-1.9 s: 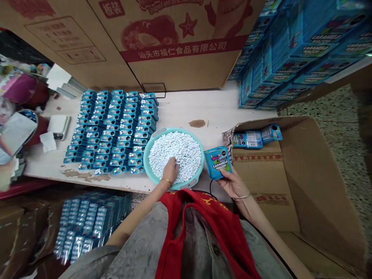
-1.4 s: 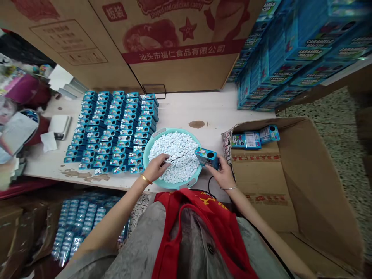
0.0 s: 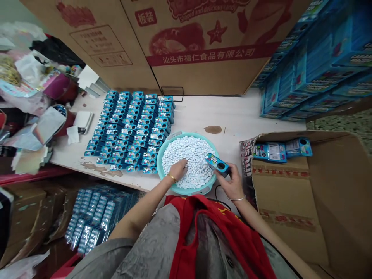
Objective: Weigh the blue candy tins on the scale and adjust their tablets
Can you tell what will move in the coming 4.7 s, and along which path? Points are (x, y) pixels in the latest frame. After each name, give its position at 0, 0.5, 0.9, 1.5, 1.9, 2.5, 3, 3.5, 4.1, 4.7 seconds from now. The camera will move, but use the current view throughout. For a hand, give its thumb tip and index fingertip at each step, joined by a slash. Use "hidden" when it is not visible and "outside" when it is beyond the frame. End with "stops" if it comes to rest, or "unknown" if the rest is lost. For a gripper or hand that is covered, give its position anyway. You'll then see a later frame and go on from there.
metal scoop: (187, 164) (193, 165) (203, 167) (185, 162) (193, 166) (199, 165) (175, 152) (191, 161) (200, 165) (201, 164)
blue candy tin: (217, 164) (214, 166) (208, 167) (224, 163) (223, 164) (211, 166) (217, 164) (225, 165) (211, 165) (202, 173)
left hand: (186, 168)/(189, 165) (185, 171)/(187, 166) (195, 171)/(195, 173) (185, 168)/(187, 165) (188, 169)/(190, 164) (190, 170)/(192, 166) (166, 154)/(170, 154) (189, 165)/(194, 160) (188, 168)/(192, 167) (194, 183)/(196, 160)
right hand: (217, 172)/(221, 164) (219, 173)/(218, 163) (213, 174)/(211, 164) (222, 171)/(227, 164) (222, 171)/(227, 165) (216, 173)/(214, 164) (221, 172)/(221, 162) (225, 171)/(228, 164) (217, 173)/(215, 164) (202, 179)/(203, 170)

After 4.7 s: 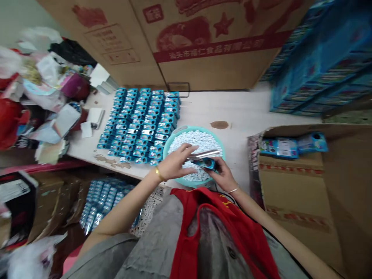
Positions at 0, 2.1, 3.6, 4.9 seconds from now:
metal scoop: (205, 154) (195, 159) (182, 147) (204, 155)
blue candy tin: (205, 163) (143, 164) stops
blue candy tin: (312, 143) (232, 183) (211, 161) (208, 160)
left hand: (198, 172)/(200, 150) (195, 160)/(196, 156) (175, 152)/(177, 151) (194, 156)/(197, 153)
right hand: (206, 169)/(207, 161) (251, 177)/(220, 172) (210, 169)/(215, 151) (207, 167)/(211, 151)

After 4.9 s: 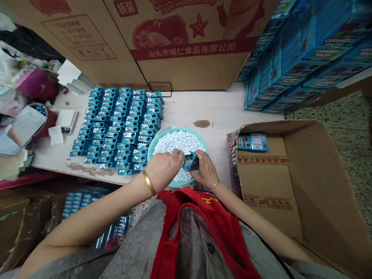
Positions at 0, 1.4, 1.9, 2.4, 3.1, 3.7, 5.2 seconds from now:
metal scoop: (187, 157) (185, 157) (168, 150) (178, 159) (190, 157) (174, 159) (100, 171)
blue candy tin: (191, 162) (190, 162) (195, 163) (199, 163) (190, 161) (187, 169) (110, 170)
left hand: (177, 159)/(180, 156) (175, 160)/(177, 161) (163, 154)/(167, 153) (174, 160)/(177, 155) (180, 160)/(184, 157) (174, 165)/(170, 167) (120, 173)/(122, 169)
right hand: (191, 169)/(194, 153) (190, 169)/(193, 152) (194, 169)/(199, 151) (194, 170)/(201, 152) (190, 169)/(194, 152) (180, 177)/(187, 159) (232, 149)/(233, 146)

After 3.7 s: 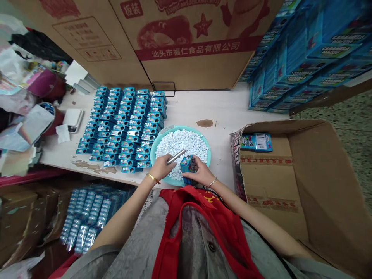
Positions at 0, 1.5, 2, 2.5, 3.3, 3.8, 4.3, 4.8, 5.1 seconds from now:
metal scoop: (177, 157) (105, 167) (167, 161) (172, 165) (183, 156) (179, 158) (184, 156) (181, 154) (177, 158)
blue candy tin: (189, 167) (114, 168) stops
blue candy tin: (262, 142) (262, 142) (265, 146) (268, 151) (220, 174) (196, 160) (192, 161) (195, 163) (196, 163)
left hand: (177, 163)/(173, 164) (124, 169)/(126, 165) (165, 166)/(165, 162) (172, 168)/(175, 167) (182, 159)/(182, 154) (173, 163)/(176, 159) (174, 160)/(176, 161) (178, 157)/(182, 154) (176, 159)/(179, 154)
right hand: (183, 174)/(189, 157) (235, 147)/(236, 145) unknown

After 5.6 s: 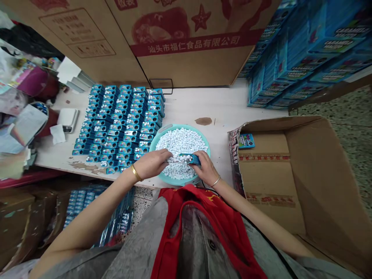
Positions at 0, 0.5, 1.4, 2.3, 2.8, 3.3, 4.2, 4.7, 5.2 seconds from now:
metal scoop: (177, 160) (179, 155) (174, 161) (167, 149) (180, 157) (183, 156) (145, 170) (141, 166) (171, 163)
blue candy tin: (190, 160) (192, 159) (203, 153) (193, 155) (201, 150) (192, 154) (145, 178) (143, 169) (143, 170)
left hand: (168, 163)/(172, 159) (167, 160)/(170, 160) (172, 165)/(174, 160) (161, 154)/(164, 152) (178, 162)/(181, 157) (173, 160)/(176, 156) (143, 184)/(143, 176) (142, 173)/(139, 165) (167, 169)/(169, 169)
right hand: (191, 164)/(191, 156) (196, 165)/(192, 156) (204, 159)/(207, 151) (200, 161)/(197, 153) (203, 157)/(206, 149) (198, 161)/(194, 153) (182, 172)/(182, 163) (250, 136)/(255, 132) (247, 138)/(258, 137)

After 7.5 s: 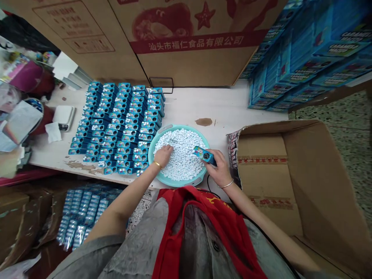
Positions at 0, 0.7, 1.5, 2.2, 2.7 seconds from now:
metal scoop: (173, 148) (183, 160) (170, 155) (177, 158) (194, 153)
left hand: (169, 152)/(172, 151) (175, 164)/(178, 159) (164, 158)/(166, 157) (176, 162)/(179, 157) (180, 159)/(188, 155)
right hand: (206, 161)/(205, 152) (207, 163)/(203, 152) (209, 162)/(206, 151) (211, 161)/(209, 150) (201, 164)/(194, 153)

